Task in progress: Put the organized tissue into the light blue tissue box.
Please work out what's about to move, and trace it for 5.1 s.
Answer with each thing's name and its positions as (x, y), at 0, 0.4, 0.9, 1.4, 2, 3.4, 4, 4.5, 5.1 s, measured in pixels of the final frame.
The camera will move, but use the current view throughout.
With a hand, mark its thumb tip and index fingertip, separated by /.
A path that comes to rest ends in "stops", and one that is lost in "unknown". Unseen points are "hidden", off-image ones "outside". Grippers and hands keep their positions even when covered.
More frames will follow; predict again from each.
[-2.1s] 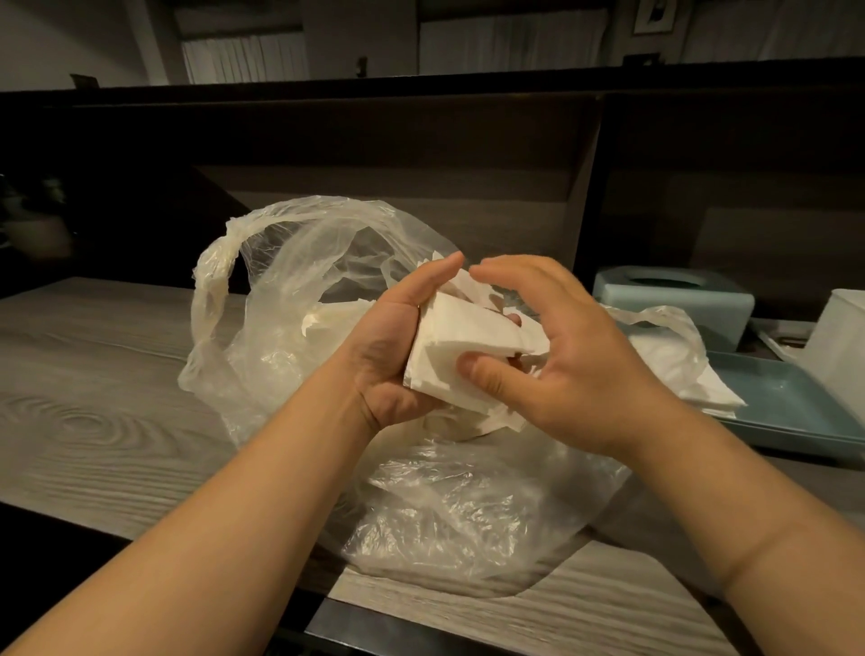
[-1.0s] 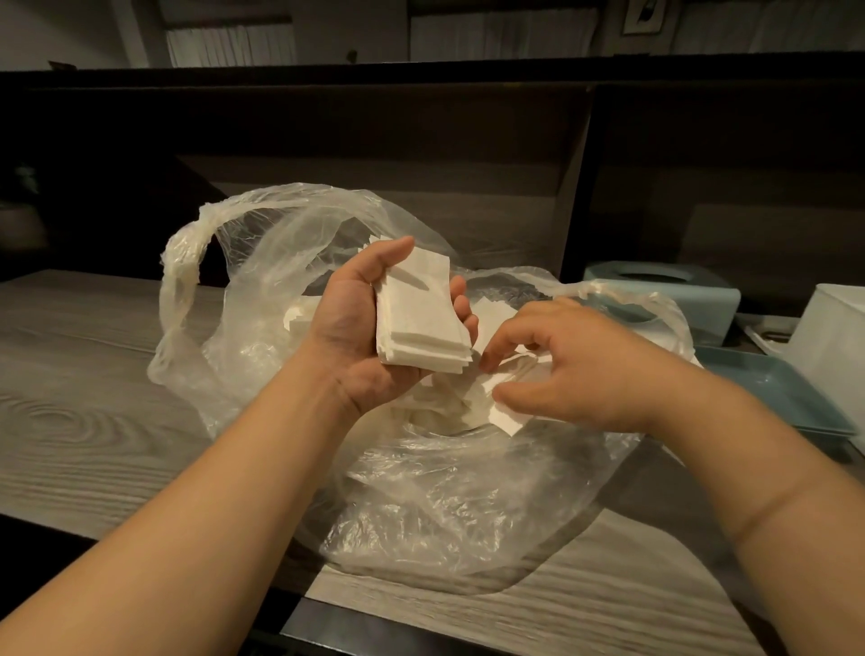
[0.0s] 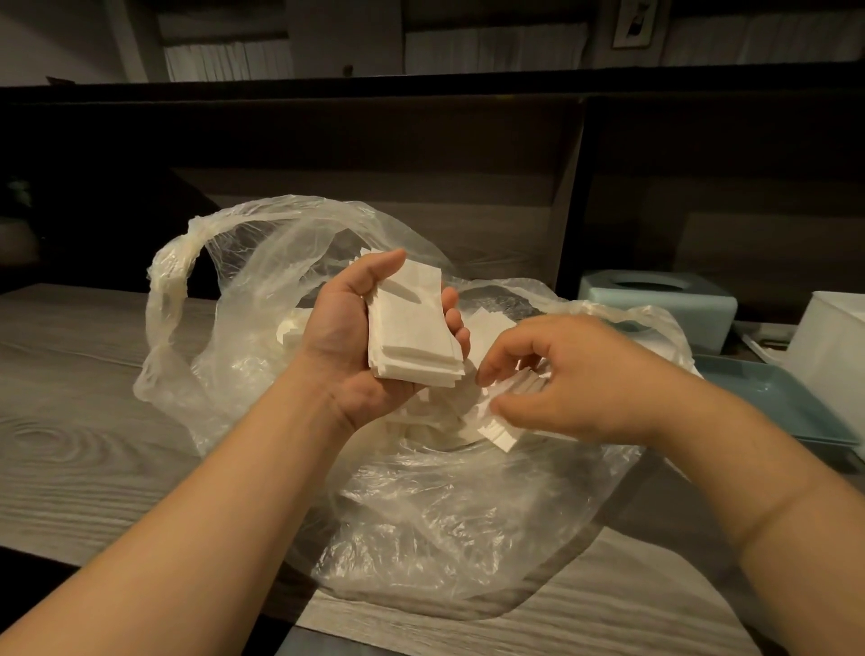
thick stack of white tissues: (411, 322) (411, 322) (412, 320) (429, 331) (476, 370) (863, 488) (791, 478) (823, 468) (840, 408)
left hand: (418, 256)/(458, 282) (419, 257)/(459, 282) (417, 249)/(452, 282) (465, 285)/(511, 316) (555, 339)/(569, 351) outside/(796, 407) (821, 516)/(768, 423) (828, 506)/(797, 413) outside/(831, 425)
right hand: (490, 400)/(476, 386) (486, 397)/(485, 398) (498, 371)/(483, 366) (498, 329)/(486, 327) (494, 308)/(490, 249) outside outside (841, 491)/(828, 433) outside

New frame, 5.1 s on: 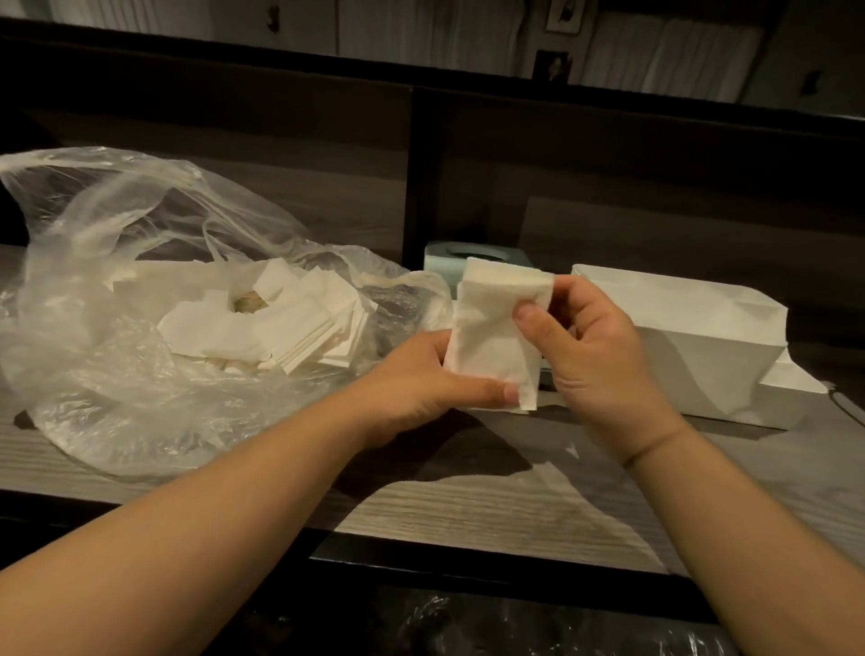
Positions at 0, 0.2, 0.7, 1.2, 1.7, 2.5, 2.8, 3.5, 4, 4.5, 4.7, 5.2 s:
thick stack of white tissues: (497, 334) (513, 351) (500, 388) (501, 389) (500, 388) (496, 391) (497, 389) (511, 397) (516, 395) (513, 401) (512, 401) (525, 390)
left hand: (514, 395)/(507, 349) (491, 387)/(492, 341) (498, 411)/(493, 365) (499, 410)/(496, 357) (502, 411)/(497, 358) (504, 408)/(504, 344) (506, 408)/(502, 340) (509, 425)/(512, 343) (513, 433)/(506, 353) (508, 427)/(507, 389) (499, 429)/(504, 392) (516, 393)/(504, 360)
right hand: (518, 307)/(518, 285) (539, 360)/(556, 312) (536, 400)/(559, 377) (537, 399)/(542, 385) (539, 388)/(546, 362) (530, 388)/(551, 360) (543, 388)/(551, 388) (520, 415)/(534, 382) (526, 422)/(533, 385) (534, 415)/(534, 377) (531, 414)/(532, 382) (492, 359)/(494, 326)

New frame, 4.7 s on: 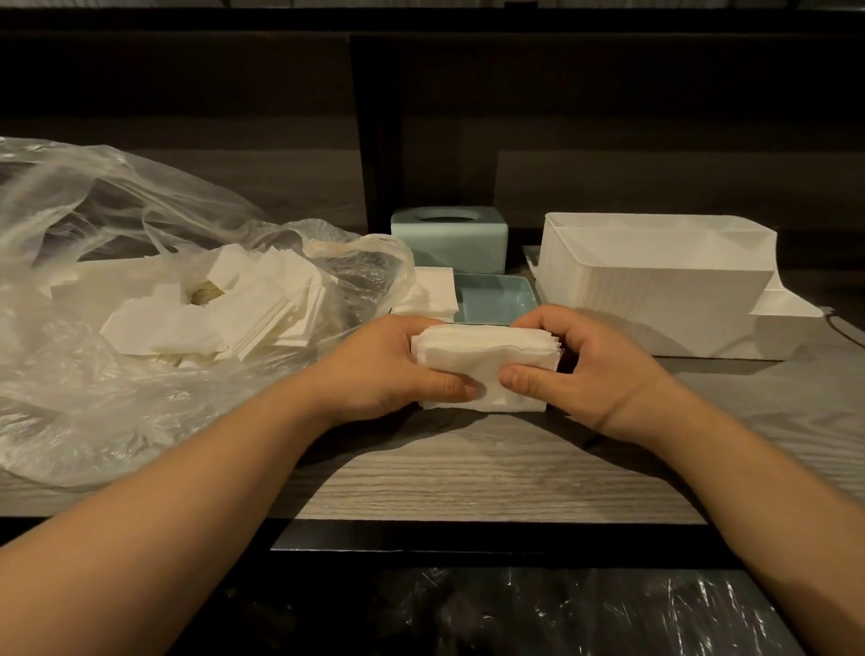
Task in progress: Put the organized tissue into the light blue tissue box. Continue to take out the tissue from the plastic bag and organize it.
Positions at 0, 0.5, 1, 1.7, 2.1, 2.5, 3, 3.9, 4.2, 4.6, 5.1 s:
thick stack of white tissues: (484, 363) (494, 347) (486, 339) (475, 355) (479, 356) (479, 356) (475, 355) (495, 365) (497, 365) (511, 272) (507, 251)
left hand: (473, 393)/(477, 354) (485, 353)/(472, 320) (479, 361)/(465, 305) (478, 374)/(473, 329) (477, 371)/(472, 329) (478, 374)/(473, 328) (476, 373)/(476, 325) (480, 376)/(486, 351) (484, 373)/(485, 356) (491, 304)/(485, 296) (499, 262)/(482, 255)
right hand: (502, 373)/(503, 340) (450, 317)/(455, 283) (518, 362)/(520, 322) (516, 350)/(526, 334) (522, 344)/(534, 338) (518, 342)/(533, 333) (509, 350)/(525, 316) (503, 377)/(497, 343) (509, 385)/(509, 341) (507, 236)/(509, 210) (495, 231)/(494, 211)

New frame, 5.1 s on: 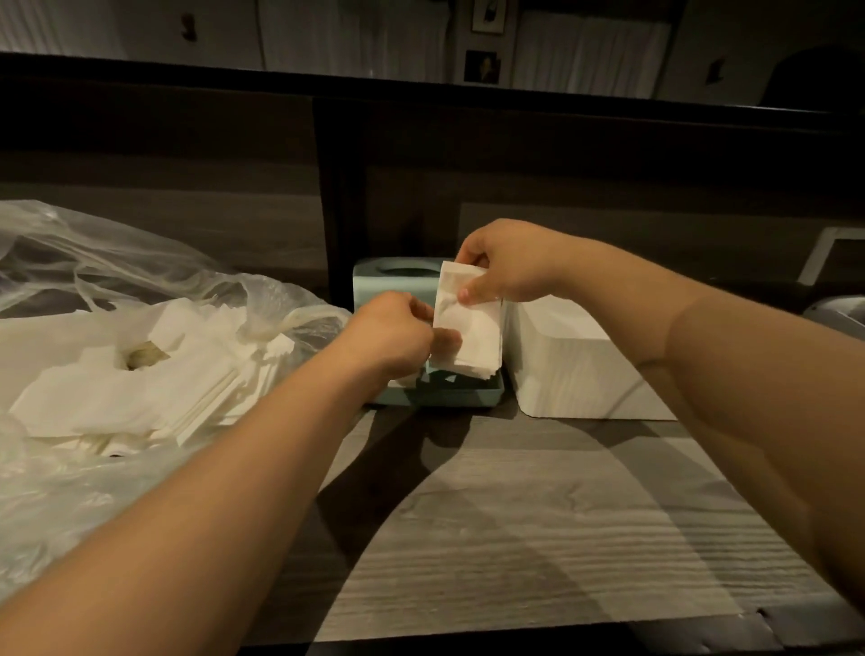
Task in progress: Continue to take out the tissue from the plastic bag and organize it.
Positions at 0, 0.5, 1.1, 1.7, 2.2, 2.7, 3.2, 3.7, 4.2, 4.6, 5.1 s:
thick stack of white tissues: (468, 321) (468, 354) (470, 369) (397, 365) stops
thin stack of white tissues: hidden hidden hidden hidden (187, 399) (189, 406) (184, 403) (178, 369) (126, 381) (119, 392) (122, 401)
left hand: (460, 330)/(443, 320) (465, 354)/(428, 312) (452, 352)/(441, 352) (309, 220)/(319, 229) (217, 359)/(215, 360) (194, 379)/(211, 370) (198, 361)/(213, 347) (108, 250)/(244, 340) (184, 349)/(248, 361) (171, 361)/(240, 365) (171, 367)/(241, 378)
right hand: (456, 296)/(455, 275) (447, 335)/(449, 327) (467, 353)/(465, 350) (355, 225)/(353, 202) (206, 360)/(190, 364) (220, 402)/(199, 380) (200, 385)/(195, 382) (209, 306)/(202, 331) (192, 312)/(139, 300) (176, 320)/(153, 301) (180, 326)/(155, 307)

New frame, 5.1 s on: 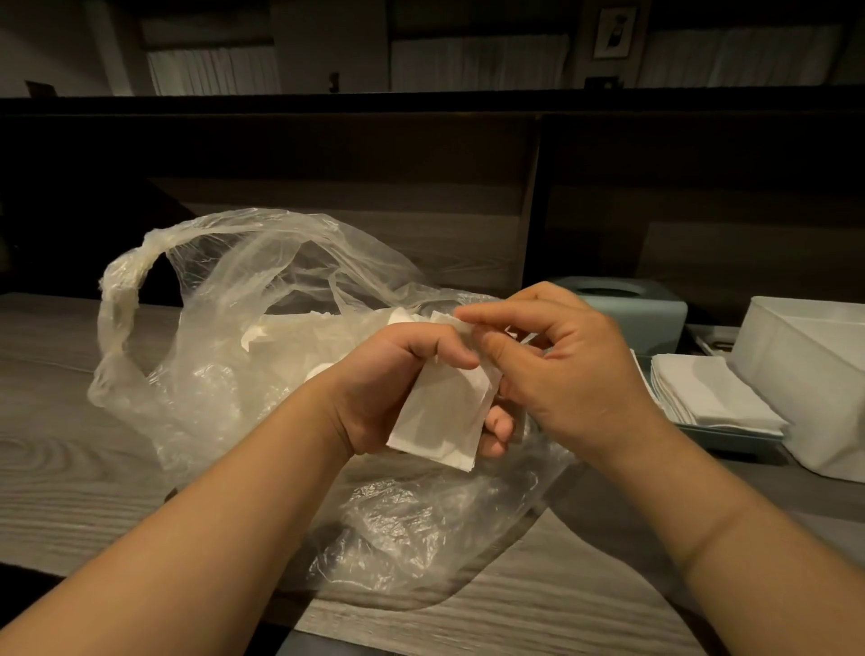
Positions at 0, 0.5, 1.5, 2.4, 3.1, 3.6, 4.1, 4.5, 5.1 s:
thin stack of white tissues: (445, 398) (446, 404) (430, 357) (401, 336) (438, 379) (432, 351) (401, 327) stops
left hand: (485, 368)/(533, 387) (483, 373)/(536, 394) (463, 332)/(523, 327) (410, 280)/(456, 291) (468, 268)/(537, 353) (449, 278)/(502, 324) (391, 259)/(451, 282) (392, 261)/(450, 286) (397, 266)/(452, 289)
right hand: (474, 329)/(458, 309) (475, 323)/(470, 327) (512, 300)/(504, 303) (469, 354)/(465, 370) (484, 320)/(477, 328) (507, 312)/(509, 309) (469, 380)/(481, 345) (484, 386)/(451, 344) (493, 346)/(481, 351)

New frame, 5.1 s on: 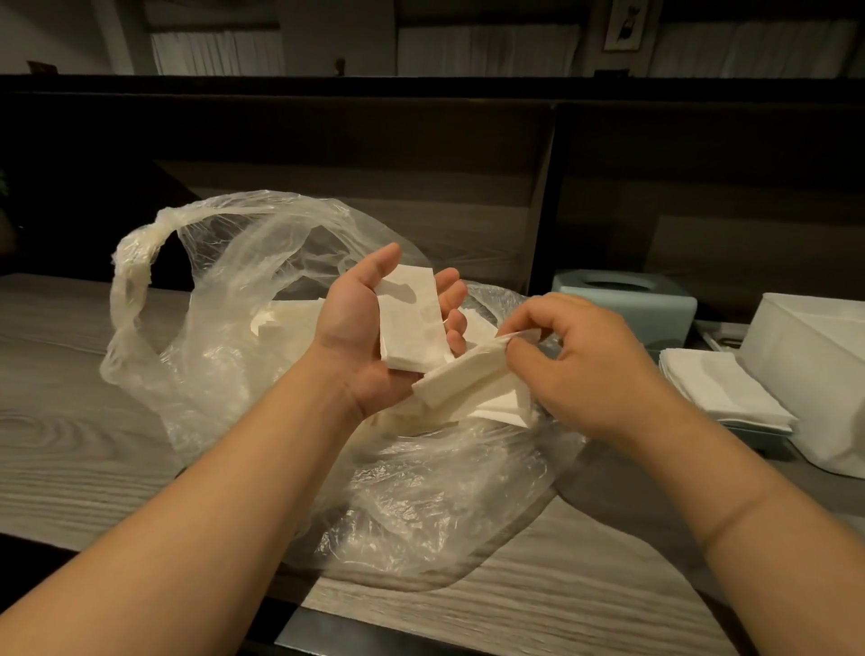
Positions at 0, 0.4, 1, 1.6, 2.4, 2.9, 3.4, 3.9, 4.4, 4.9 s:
thin stack of white tissues: (411, 318) (415, 324) (427, 330) (463, 368) (453, 358) (463, 381) (458, 368) (433, 330) (420, 330) (384, 295)
single white folded tissue: (466, 375) (474, 385) (477, 350) (483, 355) (513, 402) (549, 578) (549, 578) (549, 578) (536, 565) (490, 370)
left hand: (410, 253)/(464, 277) (415, 260)/(467, 288) (449, 273)/(491, 305) (464, 268)/(535, 343) (479, 275)/(525, 343) (488, 270)/(555, 362) (481, 266)/(543, 340) (449, 262)/(501, 296) (436, 267)/(480, 293) (377, 230)/(429, 244)
right hand: (505, 335)/(494, 340) (478, 382)/(475, 356) (513, 309)/(502, 291) (508, 302)/(506, 287) (550, 301)/(544, 314) (509, 298)/(504, 301) (528, 288)/(519, 311) (500, 371)/(524, 401) (538, 516)/(546, 497) (500, 344)/(534, 371)

